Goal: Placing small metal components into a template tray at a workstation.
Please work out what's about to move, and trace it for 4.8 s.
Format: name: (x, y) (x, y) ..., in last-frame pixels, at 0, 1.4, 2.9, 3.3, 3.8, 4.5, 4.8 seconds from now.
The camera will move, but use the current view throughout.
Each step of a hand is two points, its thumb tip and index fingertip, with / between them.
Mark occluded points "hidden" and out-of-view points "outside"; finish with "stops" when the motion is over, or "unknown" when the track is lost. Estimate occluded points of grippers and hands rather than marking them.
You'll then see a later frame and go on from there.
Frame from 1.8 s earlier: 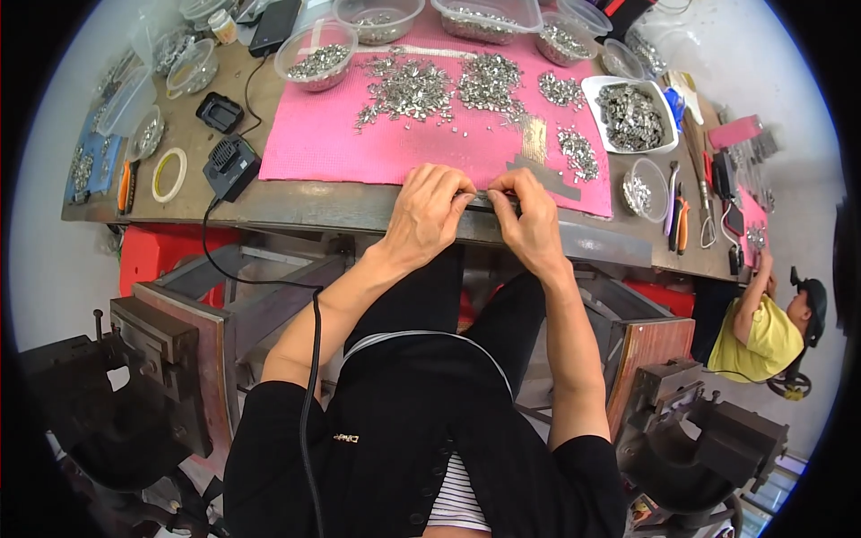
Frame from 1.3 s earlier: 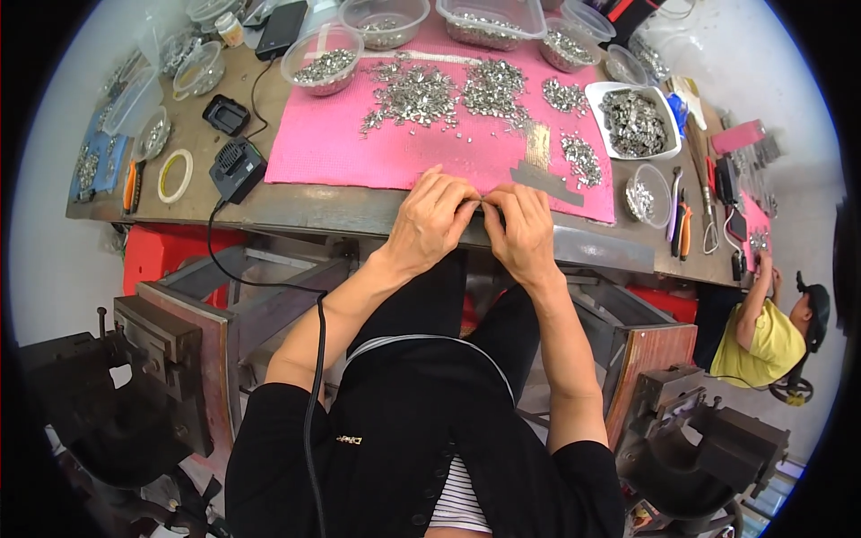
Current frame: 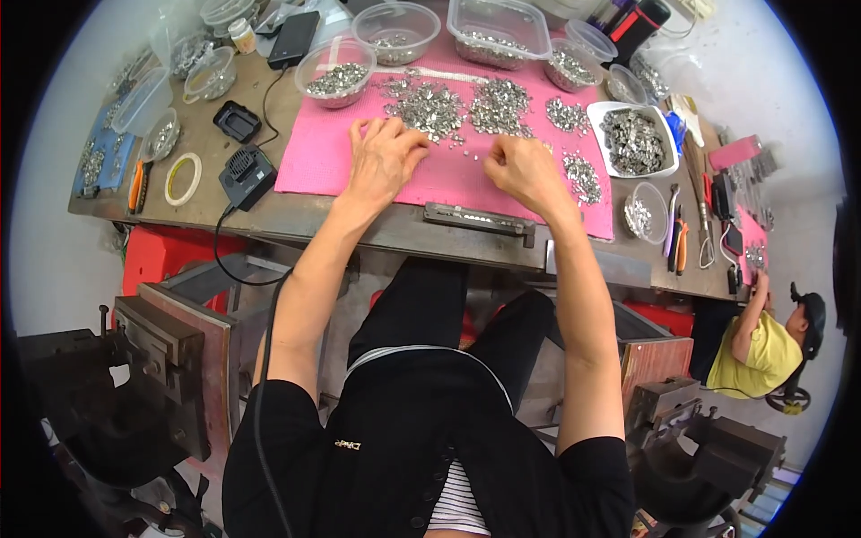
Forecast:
long metal template tray: (479, 221) (479, 221) (642, 341) (655, 401) (660, 409) stops
left hand: (424, 150)/(422, 144) (485, 222)/(488, 213) (643, 322)/(660, 301) (677, 382)/(687, 386) (659, 413)/(675, 399) (646, 416)/(661, 412) (638, 428)/(668, 399)
right hand: (489, 156)/(498, 159) (510, 215)/(515, 212) (645, 398)/(666, 390) (637, 412)/(643, 432) outside outside outside

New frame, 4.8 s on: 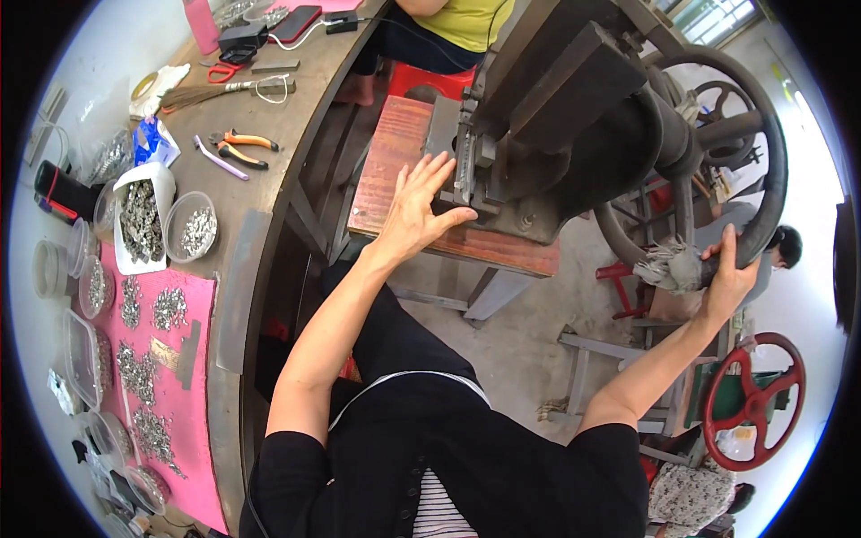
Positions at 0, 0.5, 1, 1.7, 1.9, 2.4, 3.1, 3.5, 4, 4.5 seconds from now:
long metal template tray: (465, 164) (467, 149) (468, 147) (468, 151) (469, 154) (468, 154) (461, 182) (254, 295) (200, 432) (197, 433)
dark iron press handwheel: (691, 155) (688, 157) (688, 154) (691, 159) (692, 163) (699, 162) (615, 367) stops
left hand: (472, 215)/(447, 159) (487, 203)/(467, 149) (488, 198)/(468, 144) (483, 199)/(464, 144) (463, 178)/(452, 137) (455, 142)/(461, 92) (449, 193)/(447, 170) (280, 291)/(257, 280) (225, 415)/(209, 411) (222, 407)/(205, 405)
right hand: (731, 225)/(733, 230) (769, 169)/(765, 185) (756, 202)/(754, 209) (742, 216)/(747, 216) (743, 211)/(753, 213) (766, 113)/(782, 103) (701, 166)/(714, 144) (316, 237)/(292, 223) (227, 372)/(203, 370) (229, 376)/(195, 360)

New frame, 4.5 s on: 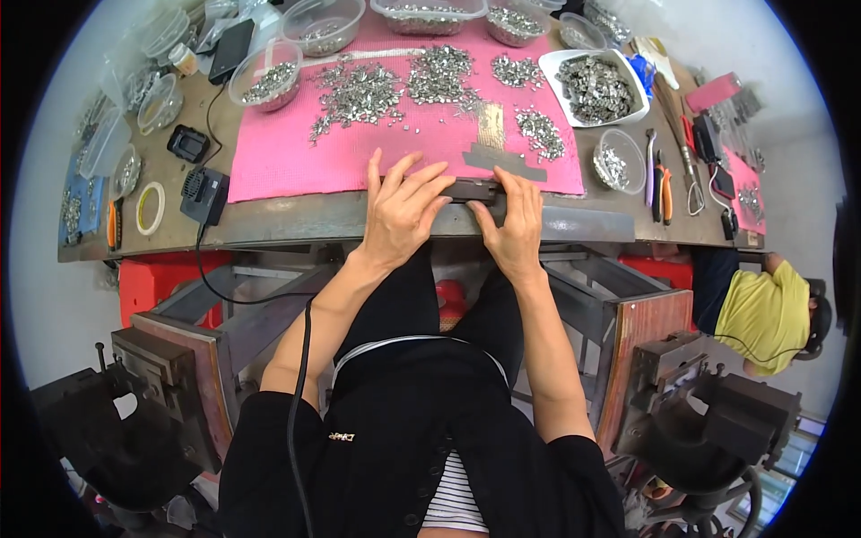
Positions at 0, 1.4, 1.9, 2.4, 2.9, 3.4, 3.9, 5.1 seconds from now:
left hand: (441, 200)/(445, 179) (463, 179)/(465, 160) (519, 157)/(517, 152) (477, 161)/(477, 156) (454, 191)/(455, 181) (510, 161)/(515, 155) (529, 158)/(529, 155) (438, 154)/(436, 149)
right hand: (473, 205)/(497, 167) (583, 130)/(590, 118) (552, 179)/(552, 167) (540, 176)/(543, 170) (542, 180)/(546, 174) (533, 176)/(540, 172) (535, 179)/(543, 174) (470, 191)/(470, 183)

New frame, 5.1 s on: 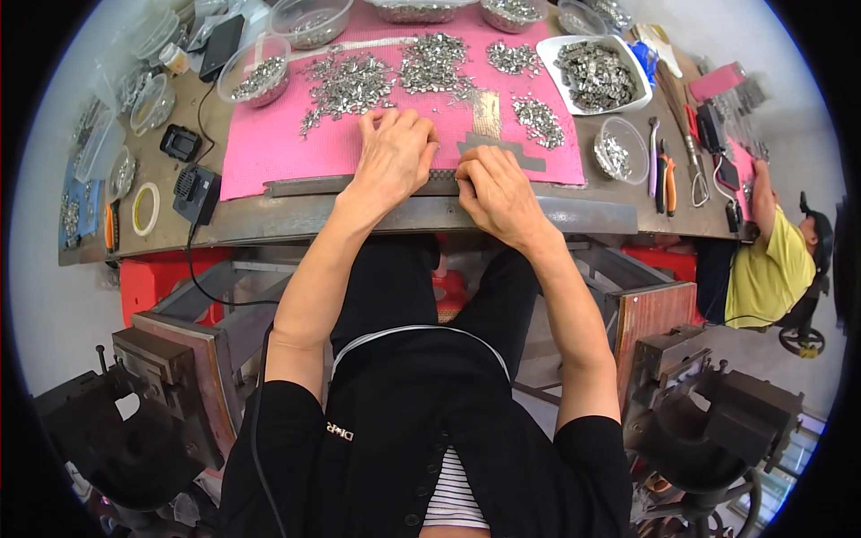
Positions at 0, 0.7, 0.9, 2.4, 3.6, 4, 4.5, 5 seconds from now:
left hand: (433, 144)/(430, 139) (444, 179)/(442, 172) (440, 176)/(438, 162) (357, 131)/(355, 126) (407, 179)/(403, 173) (371, 137)/(367, 134) (369, 116)/(368, 109) (368, 124)/(366, 119)
right hand: (466, 182)/(465, 173) (605, 147)/(604, 139) (617, 146)/(618, 141) (538, 155)/(539, 147) (483, 180)/(486, 172) (483, 189)/(479, 177) (464, 148)/(465, 144) (423, 123)/(426, 119)

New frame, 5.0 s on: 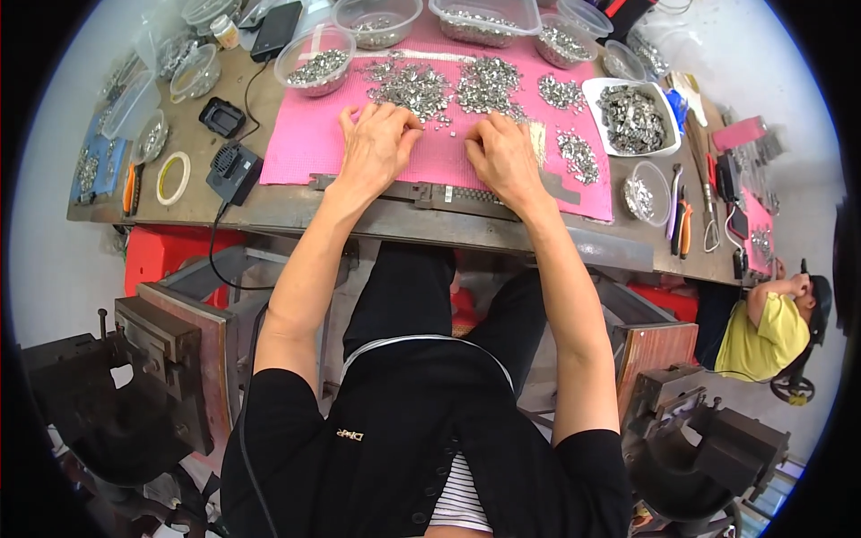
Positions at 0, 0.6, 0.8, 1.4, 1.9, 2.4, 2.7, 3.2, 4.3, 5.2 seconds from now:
left hand: (418, 134)/(417, 128) (458, 197)/(456, 188) (455, 194)/(457, 182) (425, 140)/(425, 111) (425, 153)/(421, 122) (403, 143)/(402, 136) (416, 141)/(415, 134) (410, 141)/(406, 135) (462, 196)/(460, 187) (424, 137)/(422, 130)
right hand: (470, 142)/(474, 138) (474, 202)/(478, 194) (481, 200)/(481, 191) (457, 199)/(475, 185) (477, 153)/(471, 137) (472, 143)/(461, 134) (469, 145)/(460, 137) (461, 138)/(456, 133) (488, 197)/(492, 188) (460, 134)/(453, 127)

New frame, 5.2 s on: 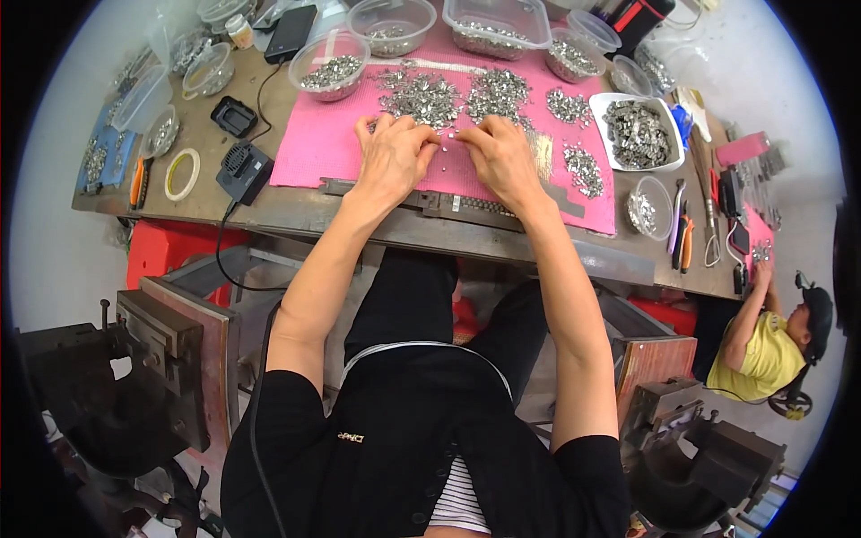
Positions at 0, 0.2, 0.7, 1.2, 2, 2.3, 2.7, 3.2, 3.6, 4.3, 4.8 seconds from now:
left hand: (432, 146)/(431, 139) (431, 149)/(429, 141) (477, 202)/(475, 196) (475, 206)/(480, 197) (509, 212)/(492, 184) (466, 221)/(453, 183) (438, 224)/(424, 201) (441, 227)/(430, 206) (439, 216)/(430, 186) (459, 149)/(462, 143) (462, 162)/(459, 155)
right hand: (468, 144)/(462, 137) (464, 140)/(463, 133) (497, 172)/(505, 170) (504, 215)/(507, 209) (542, 211)/(542, 204) (540, 220)/(547, 206) (511, 226)/(527, 206) (515, 233)/(532, 213) (519, 225)/(532, 201) (505, 153)/(499, 138) (500, 140)/(502, 136)

